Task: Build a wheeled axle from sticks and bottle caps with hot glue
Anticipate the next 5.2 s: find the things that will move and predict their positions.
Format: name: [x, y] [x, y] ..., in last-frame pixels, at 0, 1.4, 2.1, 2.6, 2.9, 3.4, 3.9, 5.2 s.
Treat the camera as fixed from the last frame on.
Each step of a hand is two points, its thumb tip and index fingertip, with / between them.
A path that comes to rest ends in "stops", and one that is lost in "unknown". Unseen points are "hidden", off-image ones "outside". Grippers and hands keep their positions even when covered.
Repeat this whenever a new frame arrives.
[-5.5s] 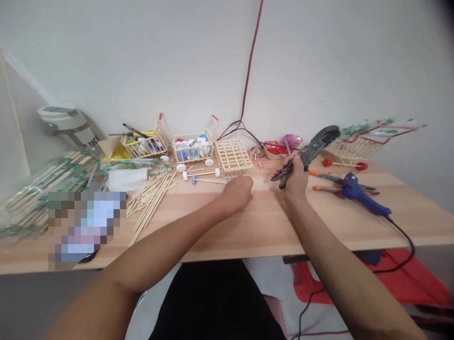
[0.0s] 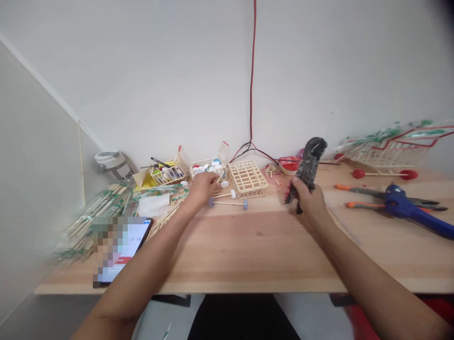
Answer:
black hand cutter: [306, 172] [307, 170] [307, 169] [302, 171] [301, 171] [298, 172] stops
left hand: [219, 185]/[217, 185] [243, 178]/[242, 178] [241, 184]/[248, 178] [248, 192]/[247, 191] stops
right hand: [292, 178]/[290, 188] [292, 176]/[289, 188] [291, 177]/[288, 189] [288, 179]/[286, 190] [286, 179]/[285, 190] [284, 180]/[283, 191] stops

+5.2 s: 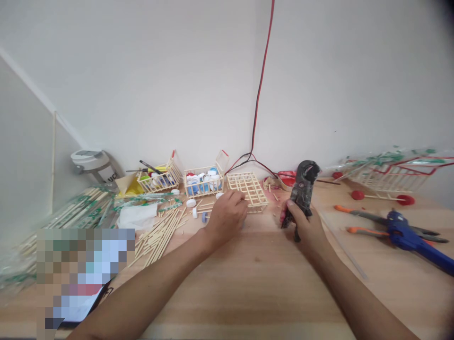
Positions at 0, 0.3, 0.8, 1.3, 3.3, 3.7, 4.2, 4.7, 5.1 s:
black hand cutter: [302, 193] [302, 193] [303, 193] [303, 193] hidden [304, 193] [279, 198] [292, 202] [287, 204]
long wooden stick: hidden hidden hidden hidden [211, 239] [260, 246] [248, 249] [251, 252] [247, 265]
left hand: [246, 206]/[247, 211] [247, 209]/[249, 206] [246, 207]/[248, 208] [245, 206]/[247, 209] [219, 230]/[214, 243] [274, 237]/[268, 247] [275, 223]/[275, 234] [287, 230]/[281, 237] [290, 235]/[283, 245]

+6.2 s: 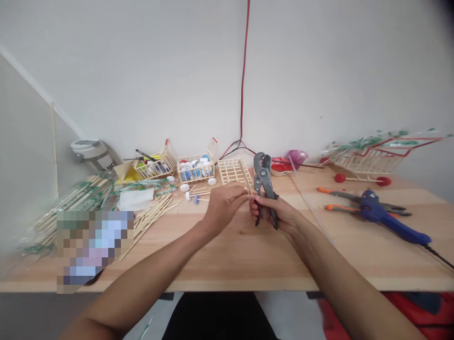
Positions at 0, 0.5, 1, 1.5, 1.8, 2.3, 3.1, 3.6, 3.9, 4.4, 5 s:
black hand cutter: [263, 184] [260, 187] [267, 181] [258, 185] [264, 180] [270, 178] [260, 181] [258, 199] [240, 208] [225, 206] [224, 210]
short wooden stick: hidden hidden hidden hidden hidden hidden hidden [210, 207] [199, 214] [192, 216] [195, 220]
long wooden stick: [248, 185] [239, 180] [231, 196] [249, 209] [252, 205] [258, 198] [244, 213] [219, 183] [208, 191] [200, 198] [204, 202]
left hand: [254, 196]/[256, 202] [244, 198]/[239, 211] [237, 214]/[231, 225] [262, 220]/[253, 223] [257, 221]/[254, 229] [258, 225]/[257, 233] [253, 207]/[249, 218] [217, 202]/[218, 212] [207, 208]/[209, 219] [199, 211]/[202, 221] [202, 216]/[204, 225]
right hand: [254, 198]/[253, 200] [254, 196]/[250, 198] [256, 191]/[254, 196] [245, 202]/[254, 211] [249, 196]/[258, 208] [254, 192]/[260, 200] [244, 196]/[252, 207] [256, 208]/[258, 216] [239, 215]/[249, 235] [224, 212]/[233, 230] [222, 218]/[233, 231]

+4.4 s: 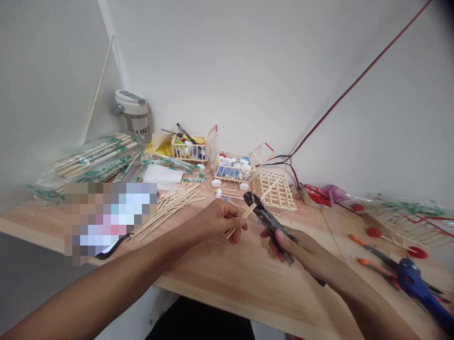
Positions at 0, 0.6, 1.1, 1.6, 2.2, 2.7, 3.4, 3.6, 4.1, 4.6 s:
black hand cutter: [271, 223] [271, 227] [272, 230] [280, 236] [279, 239] stops
long wooden stick: [253, 206] [254, 211] [256, 213] [276, 210] [268, 214] [262, 224] stops
left hand: [253, 222]/[246, 232] [252, 227]/[246, 237] [254, 232]/[246, 243] [254, 235]/[243, 249] [253, 238]/[243, 252] [252, 242]/[243, 257] [253, 244]/[248, 257] stops
right hand: [275, 232]/[271, 251] [273, 238]/[272, 253] [272, 241]/[281, 262] [277, 249]/[292, 259] [276, 252]/[287, 266] [276, 254]/[282, 265] [279, 256]/[287, 274] [279, 256]/[286, 272] [278, 257]/[291, 275] [278, 258]/[287, 274]

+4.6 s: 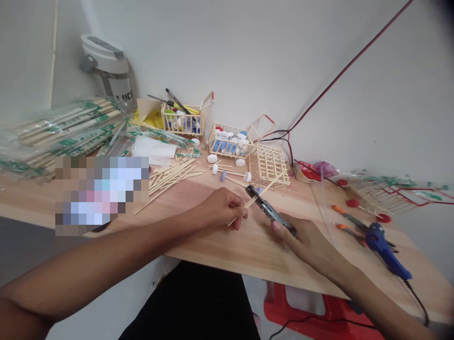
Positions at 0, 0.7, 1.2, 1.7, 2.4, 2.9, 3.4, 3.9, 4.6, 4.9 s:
black hand cutter: [270, 211] [270, 211] [271, 211] [267, 211] [263, 209] [260, 206] [257, 203] [254, 200] [259, 198] [261, 200]
long wooden stick: [256, 197] [262, 191] [265, 190] [263, 192] [259, 189] [256, 186] [255, 182] [252, 182] [260, 178] [256, 181]
left hand: [249, 215]/[244, 224] [248, 211]/[239, 224] [246, 211]/[236, 223] [242, 213]/[235, 225] [245, 205]/[246, 215] [242, 203]/[245, 210] [243, 199]/[244, 207] [242, 196]/[243, 204] [246, 193]/[246, 205] [247, 192]/[245, 204]
right hand: [271, 224]/[278, 237] [270, 224]/[278, 236] [269, 225]/[282, 238] [266, 223]/[272, 232] [261, 221]/[263, 225] [259, 218]/[258, 217] [255, 214]/[262, 221] [254, 208]/[263, 218] [260, 208]/[267, 214] [260, 211]/[271, 221]

